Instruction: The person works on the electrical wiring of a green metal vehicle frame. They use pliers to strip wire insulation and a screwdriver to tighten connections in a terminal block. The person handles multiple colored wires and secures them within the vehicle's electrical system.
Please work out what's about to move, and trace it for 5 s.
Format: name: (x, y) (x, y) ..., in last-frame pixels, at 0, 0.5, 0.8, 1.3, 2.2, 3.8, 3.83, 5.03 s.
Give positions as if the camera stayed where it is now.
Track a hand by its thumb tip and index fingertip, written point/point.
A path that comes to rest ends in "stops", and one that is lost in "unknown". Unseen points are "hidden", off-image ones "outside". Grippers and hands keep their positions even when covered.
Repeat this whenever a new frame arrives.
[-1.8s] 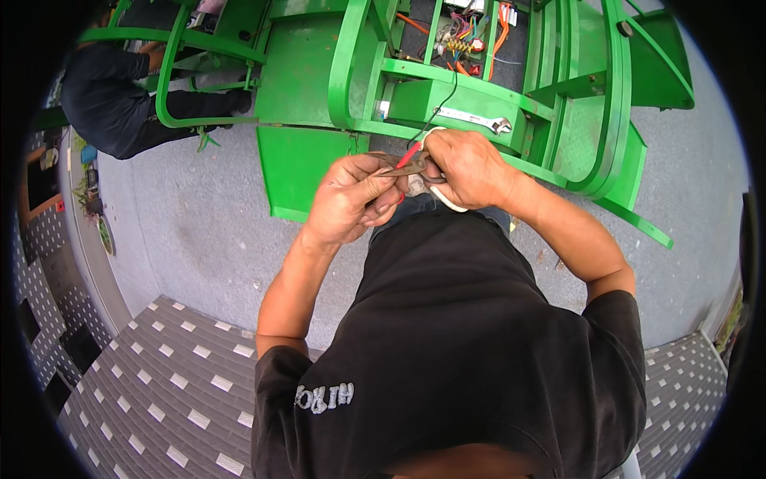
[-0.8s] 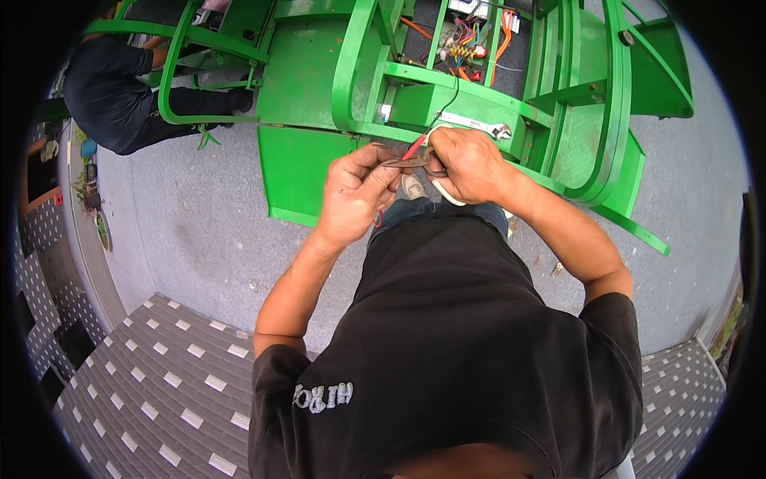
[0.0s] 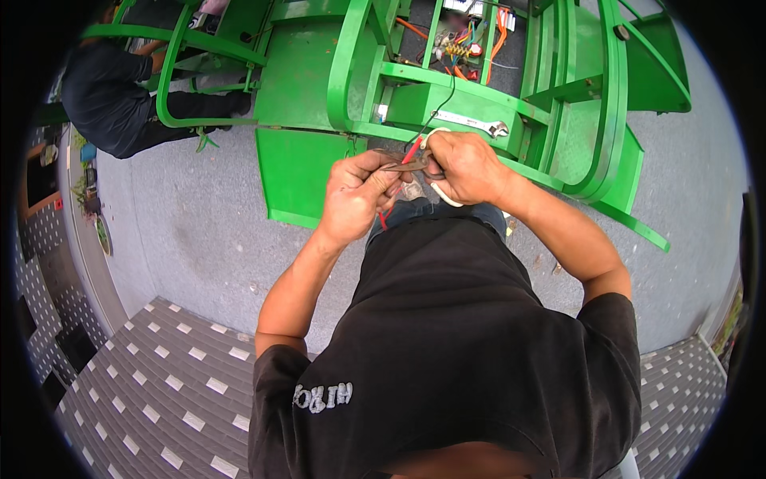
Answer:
white-handled scissors: (423, 166) (422, 171) (414, 155) (423, 163) (417, 180) (418, 173) (418, 170) (414, 140)
short red wire: (405, 163) (406, 170) (394, 147) (403, 158) (396, 155) (393, 154) (394, 151) (408, 115)
left hand: (393, 169)/(407, 169) (393, 170)/(409, 183) (387, 157)/(393, 153) (391, 163)/(403, 164) (390, 163)/(402, 179) (409, 153)/(408, 172) (408, 149)/(409, 169) (397, 117)/(399, 129)
right hand: (428, 173)/(436, 157) (428, 169)/(436, 155) (419, 167)/(428, 153) (425, 174)/(435, 158) (408, 197)/(420, 214) (414, 187)/(430, 193) (414, 185)/(430, 193) (407, 142)/(414, 161)

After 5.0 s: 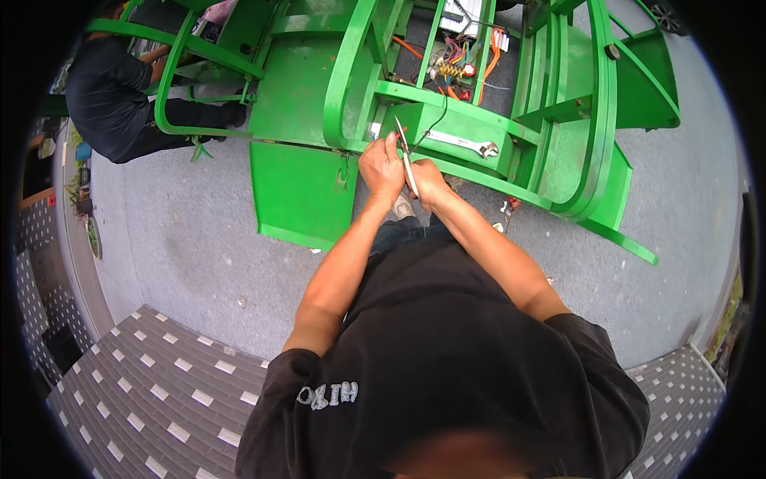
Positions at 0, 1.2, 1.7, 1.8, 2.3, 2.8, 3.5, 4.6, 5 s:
white-handled scissors: (406, 159) (398, 160) (400, 167) (398, 163) (405, 173) (404, 134) (404, 143) (416, 192) (430, 189)
short red wire: (401, 134) (380, 197) (375, 200) (382, 195) (380, 222) (409, 106) (402, 113) (400, 201) (406, 219)
left hand: (391, 135)/(392, 148) (364, 141)/(371, 149) (369, 148)/(381, 156) (371, 148)/(383, 156) (382, 150)/(387, 168) (392, 101)/(407, 116) (382, 117)/(392, 133) (381, 163)/(401, 160) (384, 162)/(407, 162)
right hand: (399, 161)/(405, 180) (387, 170)/(406, 176) (388, 174)/(409, 175) (392, 174)/(412, 175) (403, 184)/(415, 182) (397, 141)/(395, 158) (397, 138)/(399, 151) (409, 171)/(419, 206) (408, 210)/(402, 206)

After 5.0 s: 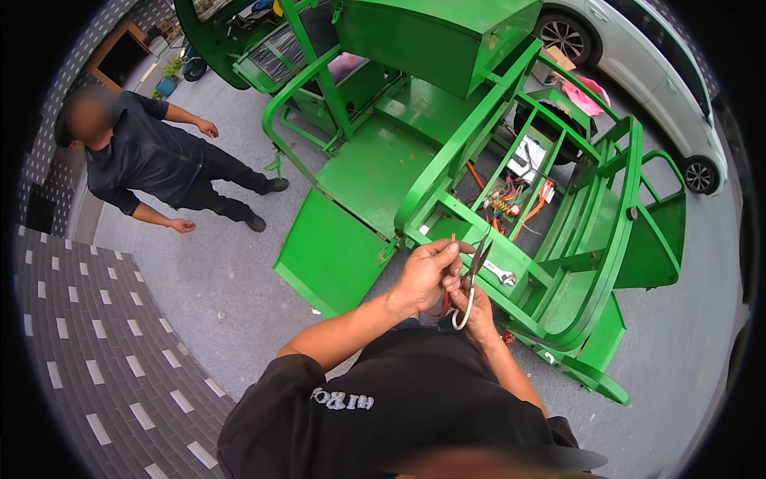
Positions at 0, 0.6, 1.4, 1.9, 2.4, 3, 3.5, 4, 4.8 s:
white-handled scissors: (472, 278) (487, 271) (513, 270) (536, 266) (566, 242) (543, 211) (545, 228) (539, 230) (447, 134)
short red wire: (449, 291) (464, 266) (498, 270) (518, 280) (513, 256) (478, 255) (483, 262) (504, 222) (430, 248)
thin black wire: (485, 239) (485, 239) (485, 239) (485, 239) (486, 245) (466, 227) (480, 238) (497, 247) (475, 240)
left hand: (454, 244)/(468, 250) (349, 79)/(330, 63) (498, 254)/(501, 256) (520, 244)/(521, 239) (518, 235)/(522, 225) (485, 224)/(489, 219) (502, 227)/(504, 223) (500, 226)/(501, 222) (447, 212)/(450, 211)
right hand: (452, 286)/(446, 284) (466, 277)/(463, 282) (497, 279)/(492, 287) (516, 275)/(512, 282) (538, 247)/(538, 238) (512, 220)/(512, 215) (521, 226)/(521, 222) (514, 222)/(516, 219) (434, 159)/(456, 145)

